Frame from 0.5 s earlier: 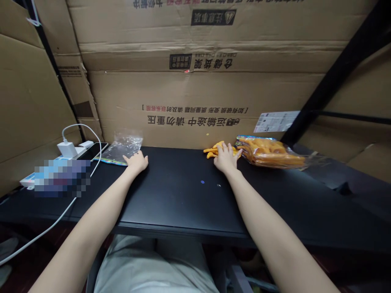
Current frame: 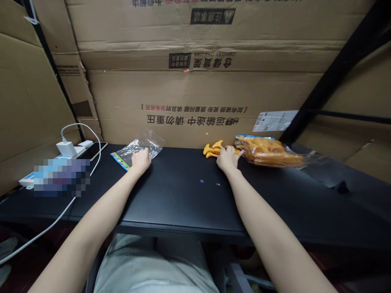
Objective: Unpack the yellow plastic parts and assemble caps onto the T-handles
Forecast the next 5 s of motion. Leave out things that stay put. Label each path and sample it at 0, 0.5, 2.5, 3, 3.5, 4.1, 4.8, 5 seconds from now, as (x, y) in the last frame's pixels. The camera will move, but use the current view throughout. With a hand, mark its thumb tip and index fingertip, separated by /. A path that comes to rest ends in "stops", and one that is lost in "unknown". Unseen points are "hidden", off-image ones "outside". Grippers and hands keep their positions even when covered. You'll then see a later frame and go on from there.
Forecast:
clear plastic bag with colorful header: (137, 151) (141, 154) (161, 157) (168, 158) (176, 161) (166, 158) (154, 157) (153, 157)
yellow plastic T-handle: hidden (213, 152) (170, 161) (165, 161) (161, 163) (153, 162) (147, 160) (146, 160)
right hand: (221, 155)/(219, 148) (221, 155)/(219, 151) (177, 165)/(177, 160) (173, 166)/(173, 160) (170, 170)/(169, 163) (184, 159)/(179, 157) (217, 160)/(222, 160) (212, 157)/(216, 155)

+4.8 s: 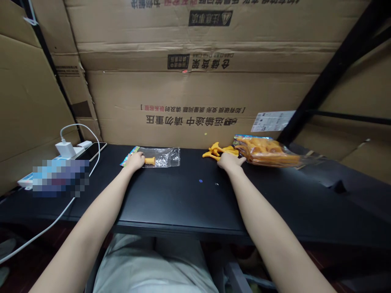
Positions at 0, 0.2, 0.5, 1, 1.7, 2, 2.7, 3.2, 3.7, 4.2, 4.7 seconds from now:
clear plastic bag with colorful header: (153, 157) (152, 157) (152, 157) (159, 161) (170, 165) (169, 165) (153, 157) (153, 158) (153, 158) (155, 159) (159, 160)
yellow plastic T-handle: (146, 160) (145, 160) (145, 160) (152, 163) (163, 168) (163, 168) (148, 161) (148, 162) (148, 162) (150, 163) (153, 166)
yellow plastic T-handle: (213, 156) (209, 154) (188, 149) (180, 160) (167, 158) (165, 157) (148, 152) (148, 152) (149, 152) (150, 153) (153, 155)
yellow plastic T-handle: hidden hidden hidden hidden hidden hidden (220, 149) (218, 152) (198, 148) (177, 156) (178, 163)
left hand: (142, 156)/(145, 156) (141, 155)/(143, 156) (141, 155)/(144, 156) (148, 156)/(151, 156) (161, 160)/(162, 157) (160, 160)/(161, 157) (143, 154)/(144, 155) (143, 155)/(144, 154) (144, 155)/(145, 155) (145, 155)/(147, 156) (149, 160)/(151, 154)
right hand: (216, 160)/(220, 160) (211, 157)/(215, 155) (193, 154)/(191, 151) (184, 162)/(183, 160) (173, 165)/(172, 157) (173, 164)/(173, 155) (223, 156)/(226, 148) (221, 156)/(219, 155) (197, 146)/(196, 147) (184, 151)/(182, 155) (183, 165)/(183, 165)

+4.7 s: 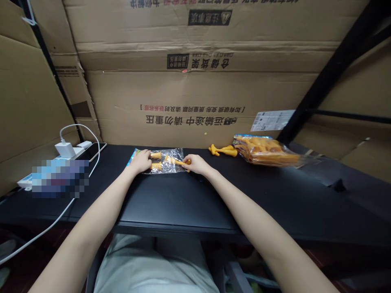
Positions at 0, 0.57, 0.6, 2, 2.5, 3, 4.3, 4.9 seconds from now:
clear plastic bag with colorful header: (159, 160) (163, 163) (163, 164) (167, 162) (165, 162) (160, 159) stops
yellow plastic T-handle: (153, 155) (158, 159) (158, 159) (159, 160) (161, 159) (155, 156) stops
yellow plastic T-handle: (178, 163) (177, 159) (177, 159) (164, 155) (167, 155) (162, 154) (162, 154) hidden
yellow plastic T-handle: (223, 151) (223, 151) (223, 151) (223, 151) (223, 151) (224, 151) (192, 155) (181, 162)
left hand: (149, 160)/(151, 154) (151, 162)/(160, 157) (151, 162)/(160, 157) (152, 157)/(153, 149) (157, 158)/(158, 153) (152, 157)/(153, 151) (152, 155)/(151, 149) (154, 154)/(153, 150)
right hand: (183, 165)/(183, 165) (186, 163)/(185, 163) (186, 163)/(185, 163) (176, 163)/(172, 156) (205, 152)/(201, 147) (220, 155)/(220, 148) (198, 156)/(195, 155) (182, 162)/(183, 160)

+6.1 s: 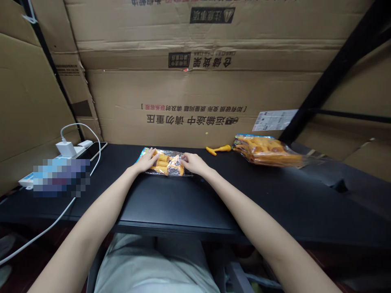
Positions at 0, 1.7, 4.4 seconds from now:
yellow plastic T-handle: (219, 150) (213, 151) (170, 162)
right hand: (179, 162)/(180, 164) (209, 156)/(205, 151) (176, 163)/(179, 161)

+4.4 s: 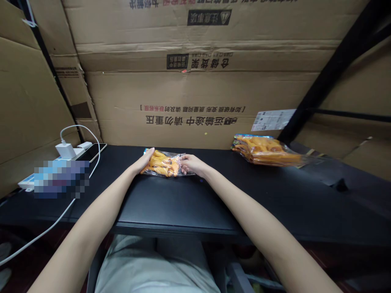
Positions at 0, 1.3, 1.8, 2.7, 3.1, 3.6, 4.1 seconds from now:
clear plastic bag with colorful header: (166, 164) (165, 164) (170, 169) (166, 178) stops
left hand: (155, 147)/(163, 151) (154, 156)/(156, 149) (152, 149)/(156, 152) (151, 159)/(150, 159) (155, 155)/(152, 154) (151, 160)/(151, 157) (149, 162)/(150, 160)
right hand: (176, 164)/(178, 161) (180, 164)/(182, 167) (192, 152)/(196, 153) (178, 159)/(181, 159) (179, 159)/(181, 159) (180, 160)/(180, 157) (183, 163)/(182, 163)

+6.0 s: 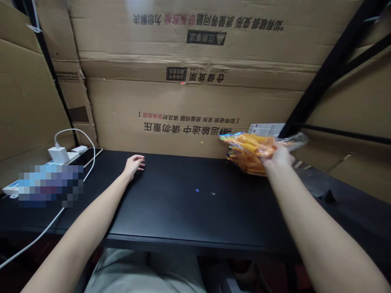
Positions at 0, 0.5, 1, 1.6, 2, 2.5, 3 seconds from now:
left hand: (143, 160)/(144, 158) (144, 161)/(145, 158) (143, 161)/(145, 159) (138, 165)/(139, 161) (135, 161)/(138, 157) (96, 153)/(79, 149) (123, 149)/(116, 137)

